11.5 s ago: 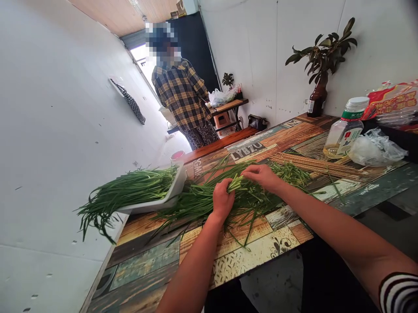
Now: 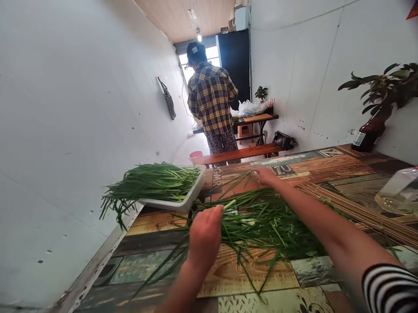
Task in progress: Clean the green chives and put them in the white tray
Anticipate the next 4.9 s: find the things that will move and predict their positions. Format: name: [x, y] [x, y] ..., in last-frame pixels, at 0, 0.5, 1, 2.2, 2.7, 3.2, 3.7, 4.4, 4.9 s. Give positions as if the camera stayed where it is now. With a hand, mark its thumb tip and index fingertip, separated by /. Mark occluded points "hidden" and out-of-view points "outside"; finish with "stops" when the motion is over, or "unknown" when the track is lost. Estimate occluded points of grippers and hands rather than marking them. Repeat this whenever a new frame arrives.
bunch of green chives: [191, 237] [195, 235] [230, 227] [225, 225] [225, 223] stops
left hand: [219, 221]/[226, 207] [226, 211]/[229, 206] [256, 214]/[260, 215] [253, 215]/[253, 208] [250, 215]/[255, 202] [258, 214]/[259, 209] [256, 211]/[257, 208] [253, 213]/[256, 209] [254, 214]/[255, 211]
right hand: [255, 175]/[252, 173] [252, 185]/[251, 187] [280, 203]/[279, 204] [270, 186]/[269, 185] [269, 208]/[265, 209] [269, 213]/[262, 203] [286, 188]/[284, 186] [273, 203]/[264, 199] [267, 211]/[267, 210]

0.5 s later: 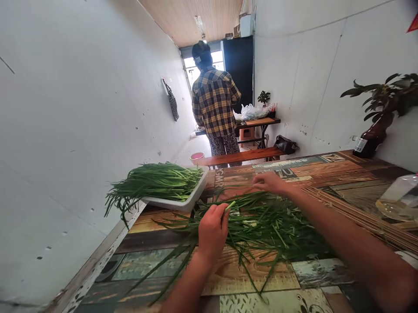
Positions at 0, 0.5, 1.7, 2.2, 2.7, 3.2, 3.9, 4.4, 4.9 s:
bunch of green chives: [199, 233] [233, 227] [227, 224] [228, 223] stops
left hand: [229, 210]/[232, 206] [259, 215]/[263, 216] [255, 216]/[256, 209] [252, 215]/[258, 203] [260, 215]/[261, 210] [259, 212]/[259, 209] [256, 213]/[259, 210] stops
right hand: [255, 187]/[254, 188] [282, 205]/[281, 206] [273, 188]/[271, 188] [272, 209]/[268, 210] [271, 215]/[265, 204] [288, 190]/[286, 189] [276, 204]/[267, 200] [270, 212]/[269, 212] [282, 193]/[283, 204]

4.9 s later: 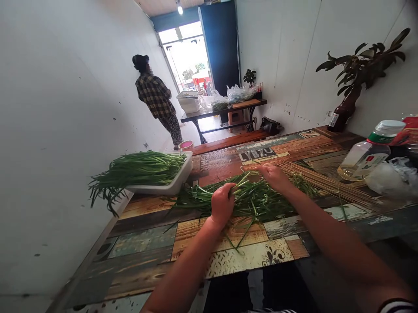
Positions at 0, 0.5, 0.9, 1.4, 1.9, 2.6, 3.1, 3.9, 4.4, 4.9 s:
left hand: [233, 189]/[236, 187] [234, 191]/[238, 188] [233, 191]/[238, 188] [232, 191]/[236, 187] [234, 189]/[236, 187] [231, 184]/[233, 183] [233, 187]/[234, 185] [235, 192]/[238, 188] [234, 188]/[235, 184] [227, 183]/[226, 177]
right hand: [255, 167]/[258, 178] [250, 174]/[251, 179] [247, 179]/[248, 182] [255, 168]/[260, 176] [238, 189]/[237, 188] [244, 178]/[243, 180] [247, 183]/[243, 180] [246, 183]/[245, 183] [253, 172]/[253, 176] [270, 165]/[266, 167]

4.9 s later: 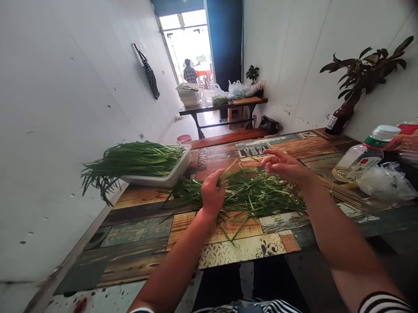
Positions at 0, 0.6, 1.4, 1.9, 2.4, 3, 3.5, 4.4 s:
left hand: [226, 177]/[226, 171] [228, 179]/[228, 175] [226, 180]/[230, 170] [233, 186]/[236, 184] [233, 187]/[236, 183] [233, 186]/[238, 184] [231, 188]/[237, 183] [215, 181]/[218, 175]
right hand: [269, 162]/[265, 164] [254, 169]/[254, 169] [246, 173]/[243, 175] [242, 173]/[240, 175] unknown

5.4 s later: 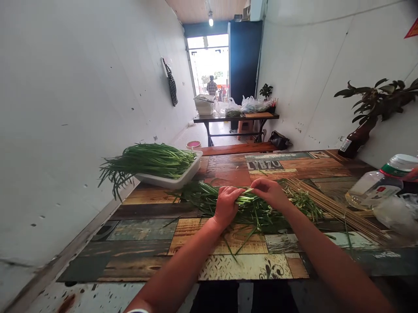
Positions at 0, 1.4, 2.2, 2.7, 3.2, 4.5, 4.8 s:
bunch of green chives: [217, 198] [212, 197] [215, 198] [219, 196] [165, 183] [173, 193] [173, 192]
handful of loose chive leaves: hidden hidden hidden [257, 210] [257, 210] [242, 185] [260, 142]
left hand: [237, 200]/[246, 192] [233, 190]/[236, 186] [234, 199]/[243, 192] [237, 195]/[245, 194] [157, 170]/[164, 169] [191, 186]/[193, 179] [191, 187]/[195, 180]
right hand: [250, 190]/[251, 188] [262, 183]/[260, 179] [255, 180]/[252, 185] [256, 184]/[264, 193] [260, 199]/[257, 195] [236, 187]/[238, 187] [262, 145]/[263, 145]

